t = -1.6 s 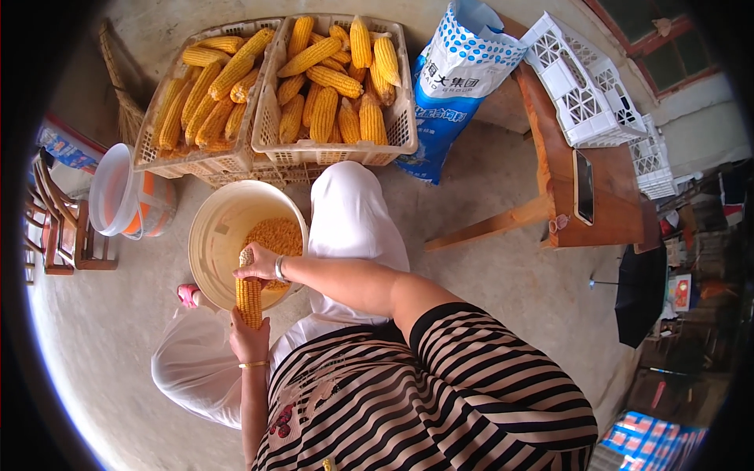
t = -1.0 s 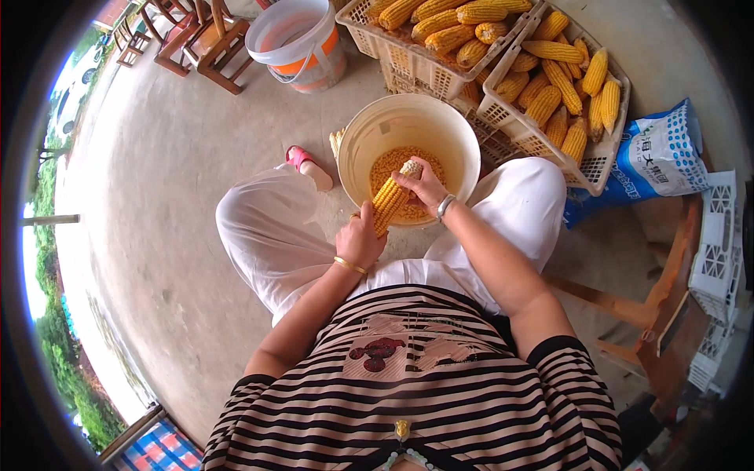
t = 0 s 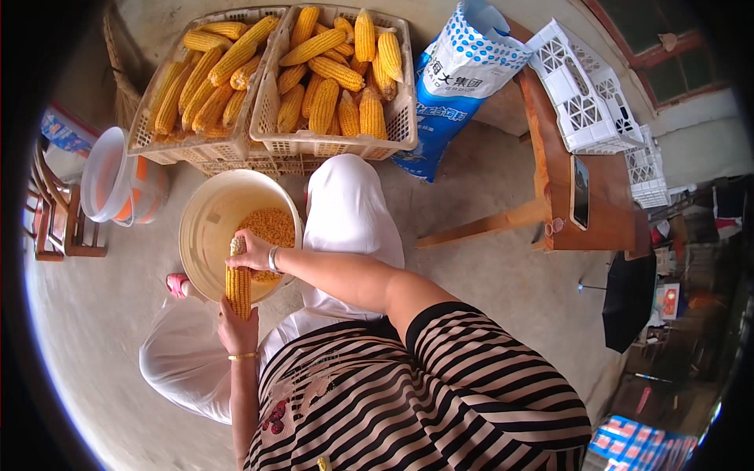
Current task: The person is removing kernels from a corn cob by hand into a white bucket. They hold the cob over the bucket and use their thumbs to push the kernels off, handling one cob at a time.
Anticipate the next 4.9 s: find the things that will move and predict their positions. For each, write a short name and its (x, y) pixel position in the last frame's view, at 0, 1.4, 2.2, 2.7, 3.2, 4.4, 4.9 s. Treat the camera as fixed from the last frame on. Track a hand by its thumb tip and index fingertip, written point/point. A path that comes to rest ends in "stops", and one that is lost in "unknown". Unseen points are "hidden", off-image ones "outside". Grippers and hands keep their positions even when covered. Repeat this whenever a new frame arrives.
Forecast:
right hand: (226, 265)/(234, 238) (233, 267)/(236, 239) (235, 262)/(237, 237) (234, 263)/(234, 235) (234, 251)/(245, 236) (226, 270)/(243, 229) (221, 267)/(237, 233)

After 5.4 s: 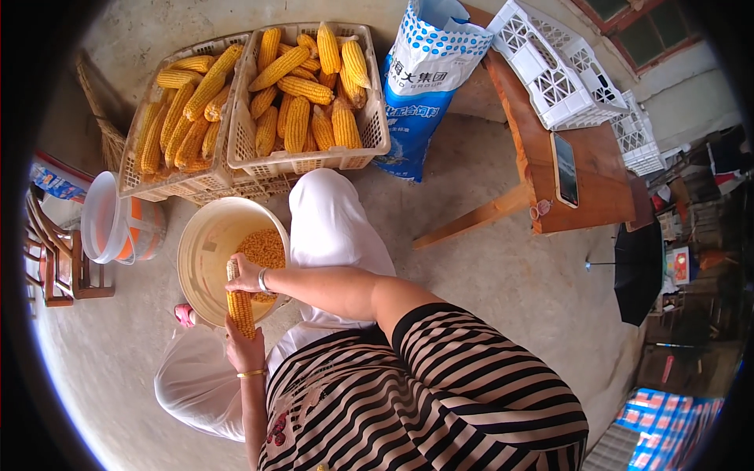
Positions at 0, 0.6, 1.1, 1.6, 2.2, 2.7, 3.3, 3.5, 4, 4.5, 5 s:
left hand: (255, 330)/(223, 312) (258, 328)/(243, 317) (258, 327)/(234, 313) (262, 323)/(239, 314) (262, 323)/(236, 313) (262, 325)/(233, 313) (258, 328)/(227, 310) (256, 329)/(226, 312) (256, 328)/(225, 311) (260, 328)/(244, 317) (260, 327)/(236, 314)
right hand: (225, 290)/(234, 257) (225, 292)/(230, 255) (224, 291)/(234, 261) (229, 285)/(231, 263) (231, 278)/(233, 263) (231, 287)/(232, 278) (232, 288)/(239, 277) (226, 288)/(236, 275) (226, 290)/(233, 280) (225, 293)/(224, 281) (225, 294)/(231, 291)

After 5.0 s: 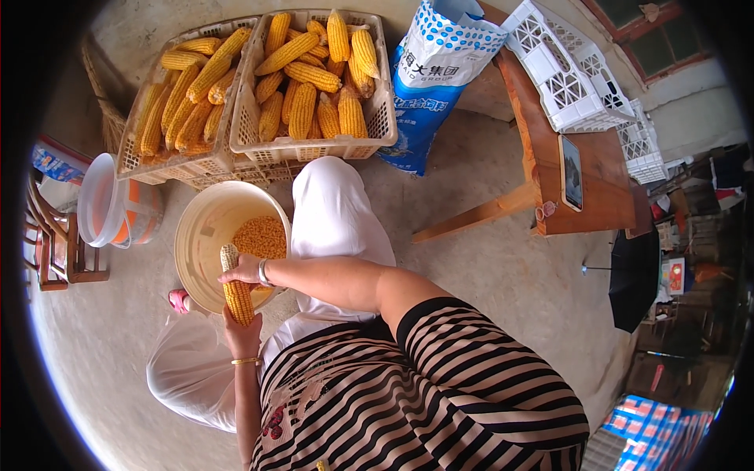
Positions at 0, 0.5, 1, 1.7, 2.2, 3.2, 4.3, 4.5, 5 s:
left hand: (256, 316)/(231, 302) (255, 316)/(232, 303) (250, 312)/(223, 297) (250, 310)/(225, 296) (249, 312)/(223, 297) (253, 311)/(234, 299) (259, 309)/(227, 295) (258, 316)/(230, 294) (249, 313)/(219, 293)
right hand: (220, 282)/(227, 279) (217, 284)/(225, 279) (219, 270)/(228, 264) (218, 274)/(225, 264) (218, 275)/(225, 276) (228, 271)/(231, 272) (226, 267)/(238, 276) (226, 266)/(237, 273) (222, 274)/(233, 274)

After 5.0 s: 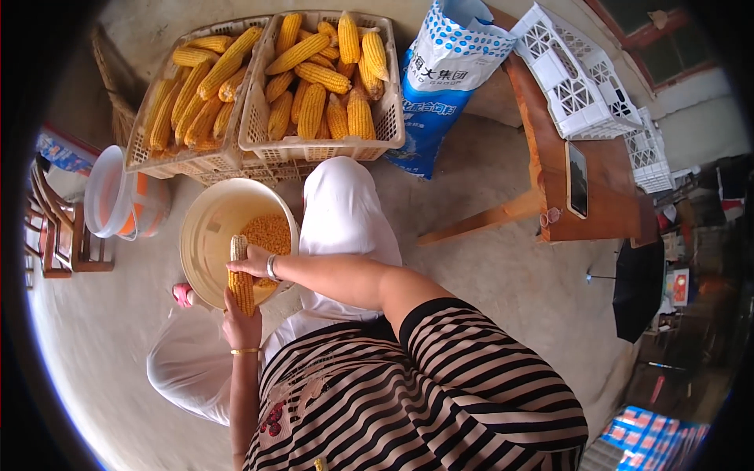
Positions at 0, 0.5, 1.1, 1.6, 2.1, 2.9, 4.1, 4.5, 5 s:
left hand: (252, 309)/(224, 287) (255, 312)/(225, 285) (252, 316)/(223, 289) (252, 316)/(224, 289) (258, 305)/(239, 293) (259, 308)/(241, 295) (258, 312)/(230, 292) stops

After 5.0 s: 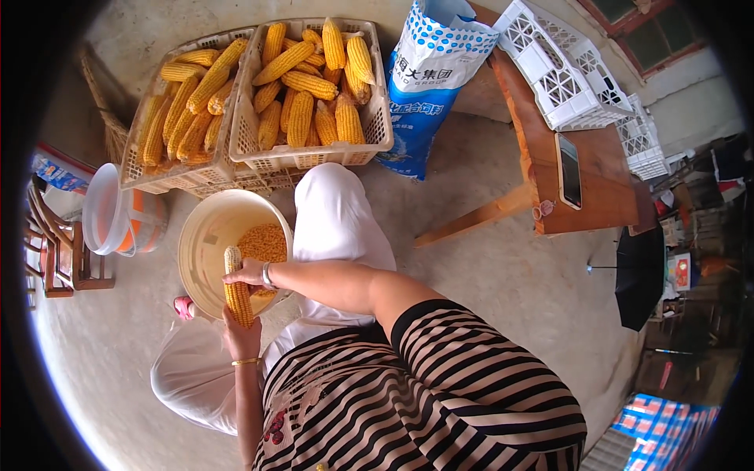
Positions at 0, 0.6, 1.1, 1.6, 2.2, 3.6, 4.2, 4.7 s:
left hand: (253, 317)/(225, 301) (260, 316)/(233, 291) (265, 312)/(243, 305) (265, 315)/(249, 308) (265, 317)/(252, 305) (267, 316)/(256, 309) (265, 317)/(251, 310) (259, 317)/(243, 313)
right hand: (223, 279)/(229, 283) (229, 263)/(243, 270) (223, 269)/(230, 275) (225, 274)/(233, 280) (227, 273)/(232, 280) (228, 278)/(235, 281) stops

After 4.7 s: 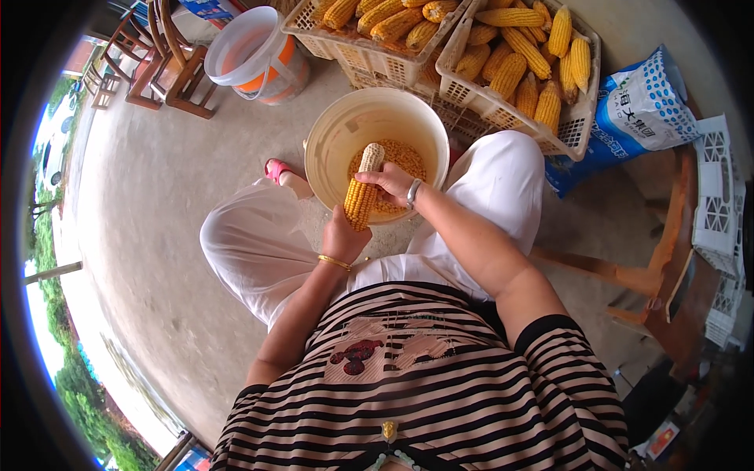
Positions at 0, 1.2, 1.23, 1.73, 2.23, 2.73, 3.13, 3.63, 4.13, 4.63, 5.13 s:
right hand: (358, 176)/(357, 177) (356, 178)/(356, 182) (357, 177)/(355, 182) (351, 176)/(355, 182) (344, 177)/(346, 183) (346, 170)/(345, 181) (344, 171)/(356, 186) (344, 174)/(356, 184) (344, 173)/(355, 179) (347, 171)/(349, 179) (352, 173)/(360, 185)

